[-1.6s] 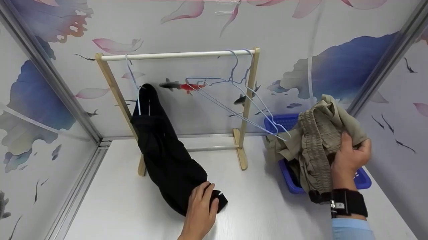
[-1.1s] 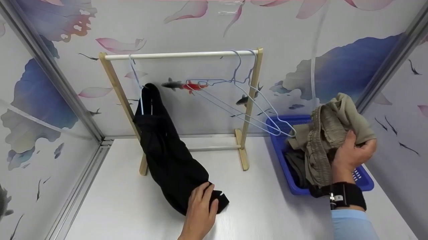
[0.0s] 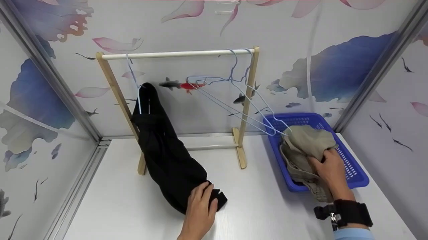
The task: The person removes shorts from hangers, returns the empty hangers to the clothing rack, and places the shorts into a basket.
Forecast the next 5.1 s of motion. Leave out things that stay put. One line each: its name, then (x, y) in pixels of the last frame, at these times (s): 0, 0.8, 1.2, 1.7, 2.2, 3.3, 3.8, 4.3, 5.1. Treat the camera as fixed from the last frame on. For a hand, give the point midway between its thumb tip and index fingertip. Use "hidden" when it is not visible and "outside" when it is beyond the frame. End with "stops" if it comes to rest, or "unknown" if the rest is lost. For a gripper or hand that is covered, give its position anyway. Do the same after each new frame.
right hand: (317, 158) (313, 171) (309, 160) (304, 164) (306, 163) (281, 163) (263, 166) (252, 166) (249, 164)

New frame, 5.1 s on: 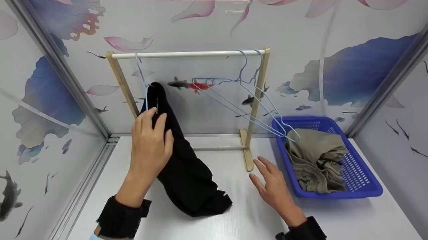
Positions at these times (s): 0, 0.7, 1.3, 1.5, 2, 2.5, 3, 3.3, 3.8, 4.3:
black shorts: (181, 162) (177, 158) (172, 157) (172, 156) (169, 153) (171, 153) (174, 159) (176, 162) (184, 168) (189, 173)
light blue wire hanger: (146, 96) (145, 96) (143, 96) (140, 95) (135, 88) (139, 88) (140, 99) (145, 109) (151, 121) (159, 138)
left hand: (172, 122) (151, 116) (146, 121) (143, 120) (140, 117) (144, 120) (146, 130) (153, 142) (167, 155) (180, 173)
right hand: (256, 168) (257, 170) (263, 172) (265, 172) (267, 173) (272, 175) (267, 178) (264, 180) (263, 181) (258, 183)

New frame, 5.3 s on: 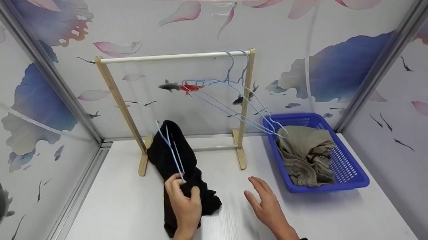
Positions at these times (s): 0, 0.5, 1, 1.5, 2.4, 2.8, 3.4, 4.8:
black shorts: (186, 168) (181, 172) (184, 176) (185, 180) (197, 185) (213, 194) stops
light blue wire hanger: (173, 152) (188, 155) (199, 160) (207, 161) (210, 168) (216, 169) (218, 171) (218, 166)
left hand: (195, 187) (205, 195) (214, 196) (218, 191) (224, 183) (198, 173) (181, 156) (177, 161)
right hand: (249, 184) (246, 184) (235, 189) (223, 194) (244, 187) (255, 183) (261, 185) (263, 181)

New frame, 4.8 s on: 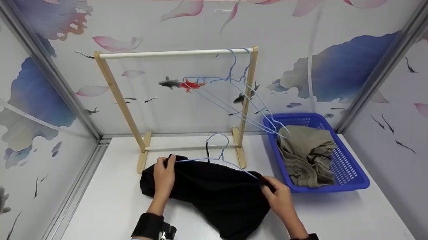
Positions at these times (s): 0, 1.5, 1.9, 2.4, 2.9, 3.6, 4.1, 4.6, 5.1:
left hand: (176, 159) (170, 159) (165, 157) (163, 159) (162, 162) (166, 162) (167, 163) (166, 160) (172, 162)

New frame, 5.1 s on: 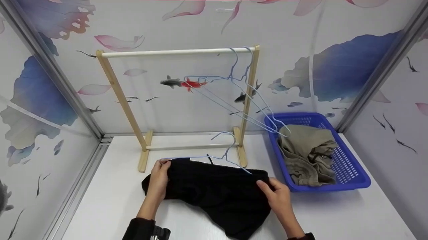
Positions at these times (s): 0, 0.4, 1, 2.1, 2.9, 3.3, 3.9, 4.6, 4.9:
light blue wire hanger: (219, 162) (217, 164) (213, 170) (211, 172) (204, 172) (201, 170) (200, 170) stops
left hand: (174, 160) (175, 159) (205, 160) (213, 166) (204, 164) (200, 162) (196, 160) (193, 159) (193, 158)

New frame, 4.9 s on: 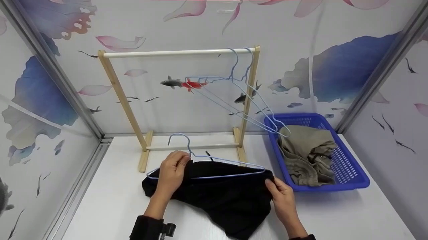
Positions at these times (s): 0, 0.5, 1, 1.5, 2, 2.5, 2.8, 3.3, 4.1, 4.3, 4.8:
light blue wire hanger: (200, 167) (201, 166) (202, 166) (204, 165) (208, 166) (209, 170) (209, 171) (211, 174) (214, 162) (217, 157) (223, 148)
left hand: (193, 158) (194, 157) (195, 158) (197, 157) (201, 156) (205, 161) (207, 163) (210, 165) (204, 157) (201, 160) (196, 167)
right hand: (267, 178) (266, 179) (264, 181) (263, 183) (263, 183) (270, 179) (276, 176) (268, 182) (269, 183) (271, 181) (275, 175)

